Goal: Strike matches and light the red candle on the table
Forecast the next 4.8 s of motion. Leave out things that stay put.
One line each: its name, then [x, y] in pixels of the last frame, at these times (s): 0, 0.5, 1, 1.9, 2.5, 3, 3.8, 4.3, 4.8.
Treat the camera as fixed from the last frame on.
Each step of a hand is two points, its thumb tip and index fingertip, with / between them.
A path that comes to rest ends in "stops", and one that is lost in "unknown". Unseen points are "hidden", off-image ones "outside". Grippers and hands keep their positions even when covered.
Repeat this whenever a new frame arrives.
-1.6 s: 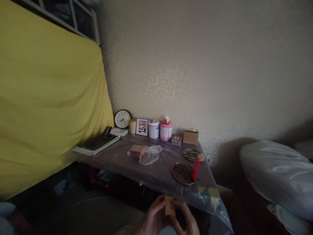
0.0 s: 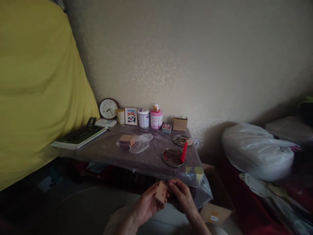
small brown matchbox: [161, 193] [162, 195] [162, 202] [160, 193] [157, 185] [158, 187] [159, 187] stops
wooden matchstick: hidden hidden hidden [175, 181] hidden hidden hidden [166, 188] hidden
left hand: [158, 186]/[164, 184] [158, 188]/[166, 187] [160, 193]/[167, 192] [157, 189]/[160, 178] [153, 183]/[155, 174] [154, 182]/[157, 182] [156, 183]/[158, 180] [156, 186]/[159, 180] [158, 188]/[160, 183]
right hand: [170, 183]/[169, 186] [170, 185]/[169, 186] [169, 194]/[167, 199] [176, 184]/[174, 183] [163, 196]/[163, 198] [163, 193]/[165, 196] [165, 191]/[166, 194] [166, 191]/[167, 193] [172, 185]/[173, 186]

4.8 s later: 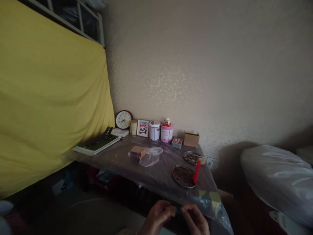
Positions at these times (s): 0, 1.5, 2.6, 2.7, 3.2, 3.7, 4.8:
small brown matchbox: [171, 211] [169, 208] [177, 203] [174, 199] [167, 198] [157, 192] [164, 176]
wooden matchstick: hidden hidden [193, 200] [199, 197] [202, 192] [208, 184] [211, 168]
left hand: [168, 211]/[170, 205] [166, 207]/[168, 207] [170, 202]/[173, 198] [169, 201]/[172, 198] [161, 198]/[163, 197] [153, 191]/[155, 189] [159, 176]/[162, 172]
right hand: [183, 210]/[184, 212] [178, 211]/[176, 210] [196, 202]/[192, 198] [202, 200]/[199, 197] [211, 197]/[207, 196] [217, 190]/[212, 189] [219, 171]/[217, 173]

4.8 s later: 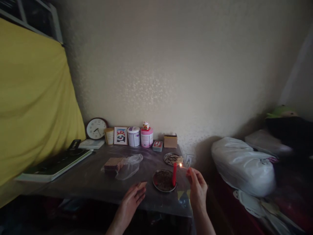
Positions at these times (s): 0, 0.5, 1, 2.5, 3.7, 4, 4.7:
wooden matchstick: [185, 168] [183, 159] [182, 162] [183, 163] [182, 163] stops
right hand: [191, 170]/[190, 171] [188, 160]/[189, 161] [188, 164]/[189, 166] [187, 166]/[188, 168] [186, 165]/[186, 169] stops

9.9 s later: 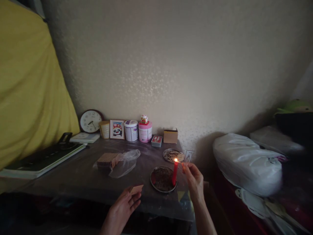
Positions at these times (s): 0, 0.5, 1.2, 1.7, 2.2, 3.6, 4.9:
wooden matchstick: [179, 163] [180, 163] [180, 162] [179, 162] [180, 162] [180, 162] [201, 163]
right hand: [184, 164]/[183, 168] [185, 164]/[184, 168] [184, 164]/[183, 167] [184, 163]/[183, 166] [185, 163]/[184, 167] [184, 164]/[183, 167] [206, 167]/[207, 167]

